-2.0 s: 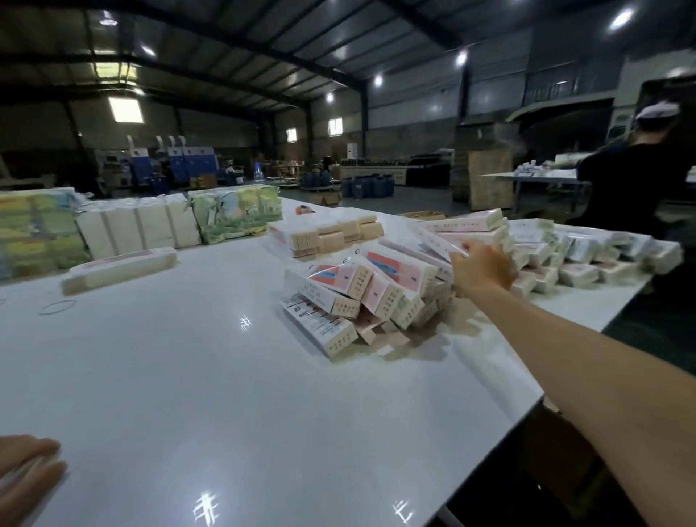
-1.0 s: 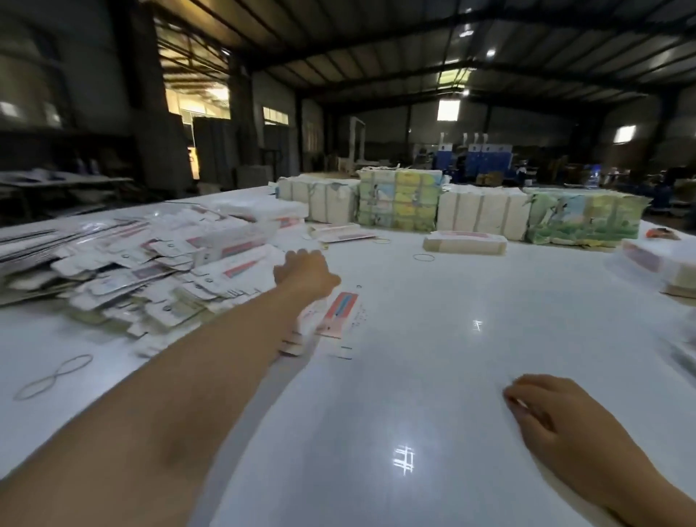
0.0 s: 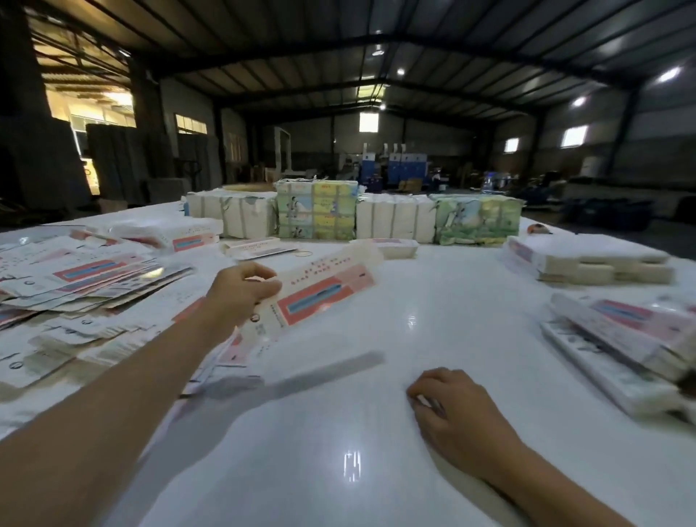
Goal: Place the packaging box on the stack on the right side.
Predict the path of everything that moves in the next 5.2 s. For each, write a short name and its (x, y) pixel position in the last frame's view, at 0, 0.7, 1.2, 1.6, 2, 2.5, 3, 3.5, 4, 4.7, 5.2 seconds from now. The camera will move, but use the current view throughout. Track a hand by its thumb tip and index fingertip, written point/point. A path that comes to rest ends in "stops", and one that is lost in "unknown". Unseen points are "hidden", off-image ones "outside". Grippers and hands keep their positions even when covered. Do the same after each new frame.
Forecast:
white and pink toothbrush box: (310, 297) (396, 374) (386, 380) (391, 381) (385, 386) (380, 381) (369, 377) (375, 352) (386, 363) (385, 382) (388, 377)
left hand: (280, 282)/(278, 280) (409, 398)/(388, 329) (433, 424)/(411, 329) (422, 418)/(412, 332) (419, 433)/(412, 342) (421, 422)/(405, 358) (422, 420)/(395, 353) (389, 388)/(368, 345) (404, 398)/(383, 346) (414, 410)/(391, 350) (418, 408)/(395, 353)
right hand: (411, 394)/(399, 390) (458, 358)/(452, 352) (459, 362)/(447, 358) (468, 357)/(462, 366) (457, 388)/(446, 370) (461, 380)/(447, 367) (436, 384)/(441, 368) (492, 345)/(516, 335) (471, 364)/(452, 345) (457, 372)/(447, 361) (461, 358)/(500, 324)

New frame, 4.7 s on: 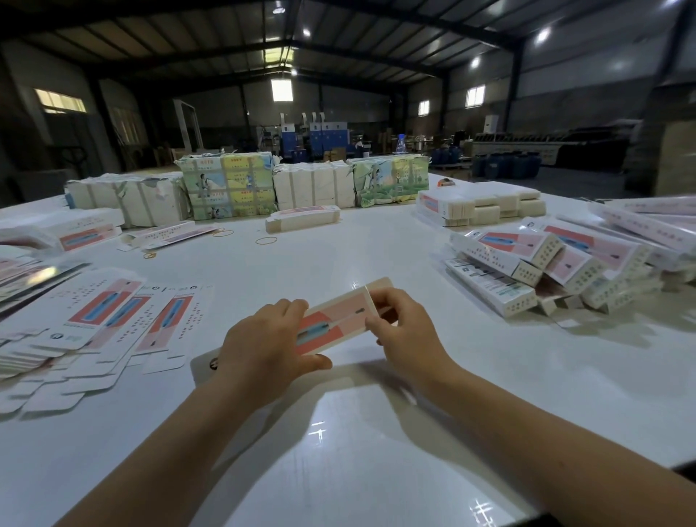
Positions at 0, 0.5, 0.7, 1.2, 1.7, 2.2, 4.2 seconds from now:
white and pink toothbrush box: (304, 332) (308, 328) (312, 332) (301, 331) (303, 329) (298, 338) (615, 224)
left hand: (334, 352)/(309, 304) (336, 348)/(312, 306) (342, 352)/(319, 306) (332, 342)/(308, 295) (333, 348)/(309, 298) (321, 364)/(297, 318) (280, 369)/(279, 354)
right hand: (366, 310)/(354, 301) (369, 298)/(401, 264) (363, 307)/(371, 295) (371, 282)/(351, 300) (371, 284)/(357, 284) (378, 310)/(362, 317) (621, 237)/(624, 225)

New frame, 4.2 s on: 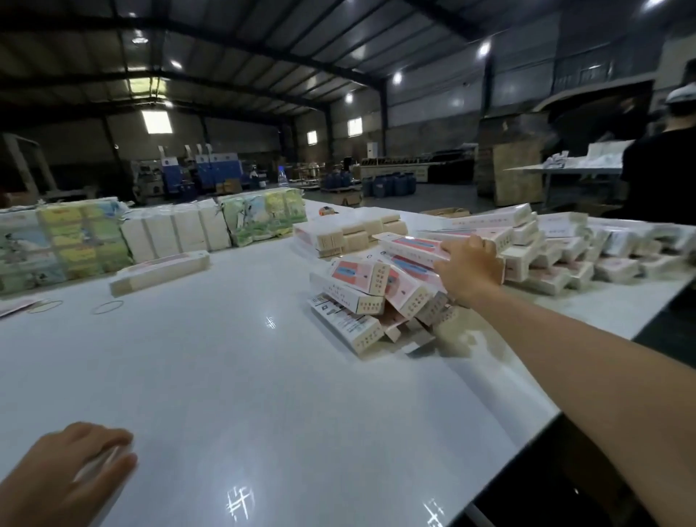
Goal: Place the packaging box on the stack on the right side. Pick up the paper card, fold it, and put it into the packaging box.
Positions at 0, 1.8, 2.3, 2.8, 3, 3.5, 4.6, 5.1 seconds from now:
white and pink toothbrush box: (426, 251) hidden hidden (400, 266) stops
white and pink toothbrush box: hidden hidden outside (136, 381) (143, 393) (123, 420) (72, 443) (80, 464)

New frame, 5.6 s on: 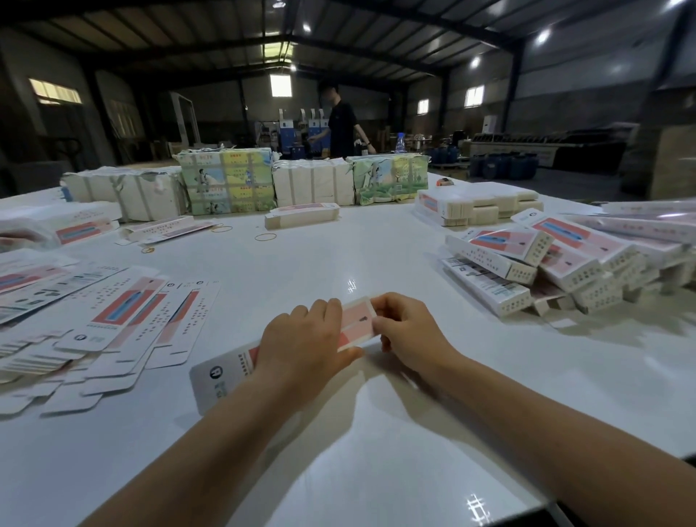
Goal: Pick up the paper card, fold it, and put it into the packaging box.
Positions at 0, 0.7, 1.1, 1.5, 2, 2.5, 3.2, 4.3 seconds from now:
white and pink toothbrush box: (296, 348) (300, 342) (291, 342) (299, 334) (299, 333) (297, 340) (292, 340) (627, 215)
left hand: (366, 340)/(337, 298) (362, 331)/(334, 289) (355, 329)/(322, 289) (349, 342)/(323, 298) (347, 345)/(324, 293) (352, 342)/(324, 298) (348, 358)/(329, 308) (298, 351)/(294, 339)
right hand: (375, 323)/(359, 316) (364, 312)/(368, 302) (371, 294)/(348, 298) (373, 299)/(364, 282) (385, 305)/(365, 288) (378, 295)/(373, 309) (356, 335)/(351, 271) (628, 226)/(630, 216)

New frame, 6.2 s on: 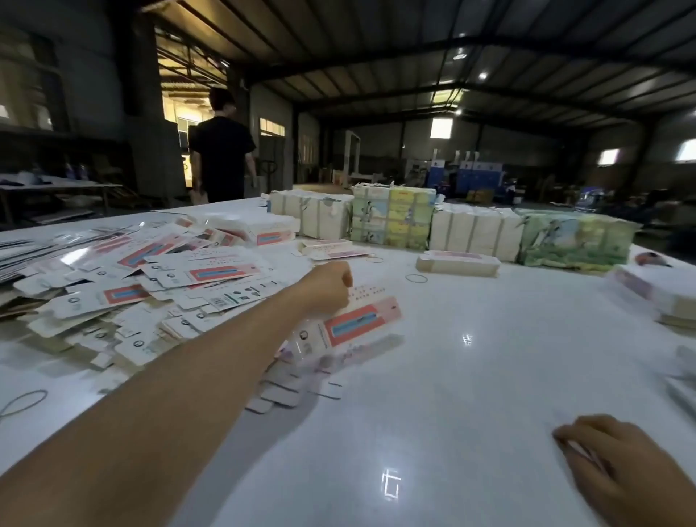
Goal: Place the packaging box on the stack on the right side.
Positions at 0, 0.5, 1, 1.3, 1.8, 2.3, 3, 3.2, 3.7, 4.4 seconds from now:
white and pink toothbrush box: hidden (522, 472) (537, 443) (519, 444) (521, 451) (490, 422) (481, 451) (480, 449) (502, 449) (469, 458)

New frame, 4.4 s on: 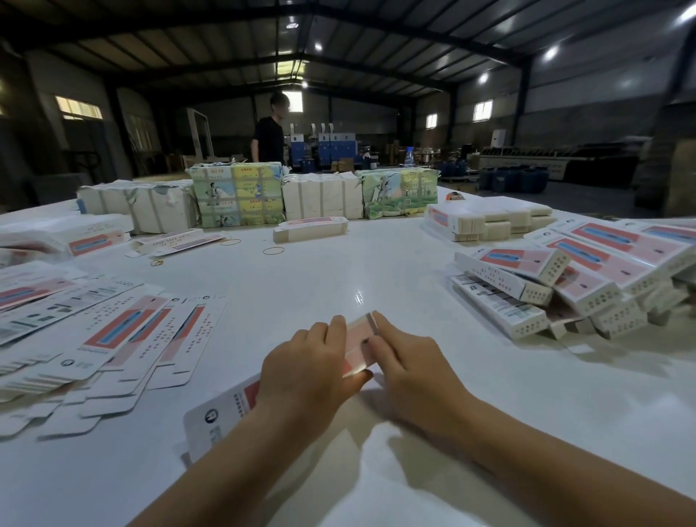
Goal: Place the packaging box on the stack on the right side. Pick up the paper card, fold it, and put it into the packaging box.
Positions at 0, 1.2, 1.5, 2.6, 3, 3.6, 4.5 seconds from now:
white and pink toothbrush box: (291, 380) (297, 369) (300, 377) (371, 283) (692, 186) outside hidden
left hand: (362, 388)/(330, 341) (358, 380)/(332, 323) (369, 382)/(333, 326) (336, 348)/(316, 294) unknown
right hand: (370, 331)/(360, 326) (390, 326)/(367, 323) (391, 323)/(376, 312) (396, 317)/(391, 270) outside (505, 214)/(488, 198) (362, 364)/(350, 357)

